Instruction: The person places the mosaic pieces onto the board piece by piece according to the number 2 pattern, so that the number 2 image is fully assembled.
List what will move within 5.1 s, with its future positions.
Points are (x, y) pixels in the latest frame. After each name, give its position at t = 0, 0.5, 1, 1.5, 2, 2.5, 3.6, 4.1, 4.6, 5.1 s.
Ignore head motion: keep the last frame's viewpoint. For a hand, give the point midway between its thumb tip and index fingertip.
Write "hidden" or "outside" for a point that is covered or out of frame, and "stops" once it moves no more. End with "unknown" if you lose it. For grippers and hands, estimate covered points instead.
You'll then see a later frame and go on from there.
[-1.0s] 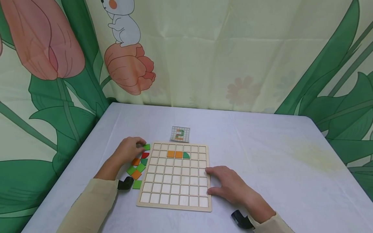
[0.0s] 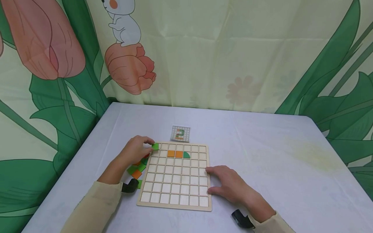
light green square tile: (155, 146) (161, 148) (167, 151) (173, 156) (179, 159) (182, 159) (184, 161) stops
left hand: (155, 147) (160, 149) (168, 151) (173, 156) (180, 159) (183, 160) stops

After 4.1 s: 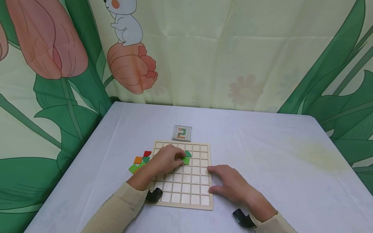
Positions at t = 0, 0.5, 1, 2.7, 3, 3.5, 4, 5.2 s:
left hand: (186, 161) (186, 162) (186, 161) (150, 150) (149, 151) (148, 153) (148, 154) (150, 151)

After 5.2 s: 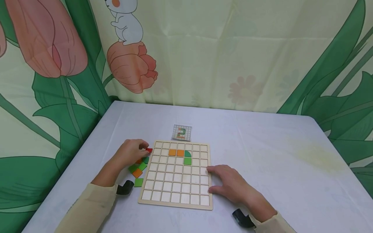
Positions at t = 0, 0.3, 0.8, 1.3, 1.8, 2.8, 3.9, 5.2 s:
red quarter-circle tile: (149, 150) (156, 152) (171, 159) (184, 166) (187, 167) hidden (187, 169) (187, 169)
left hand: (150, 151) (157, 153) (173, 161) (186, 167) (189, 168) unknown

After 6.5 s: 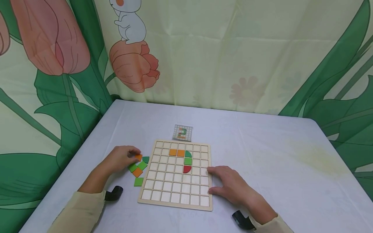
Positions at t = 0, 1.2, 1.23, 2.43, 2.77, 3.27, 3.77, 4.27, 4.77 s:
orange square tile: (139, 157) (149, 157) (150, 157) (172, 165) (174, 167) (176, 168) (178, 168) stops
left hand: (141, 158) (152, 158) (153, 158) (175, 166) (178, 168) (180, 169) stops

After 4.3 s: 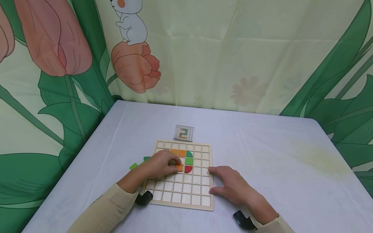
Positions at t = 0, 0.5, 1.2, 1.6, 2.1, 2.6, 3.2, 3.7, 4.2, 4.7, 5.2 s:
left hand: (182, 169) (182, 170) (183, 170) (179, 166) (165, 161) (152, 159) (147, 162) (149, 159) (150, 156) stops

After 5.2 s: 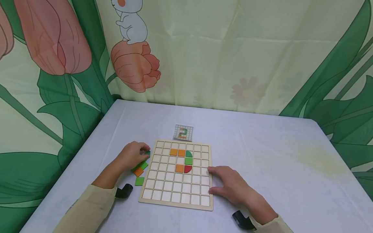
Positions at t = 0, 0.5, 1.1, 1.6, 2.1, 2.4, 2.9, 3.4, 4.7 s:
dark green quarter-circle tile: (147, 153) (151, 154) (164, 160) (169, 165) (170, 166) stops
left hand: (150, 155) (155, 156) (169, 162) (175, 168) (173, 167) (172, 168) (173, 168) (172, 169) (150, 160)

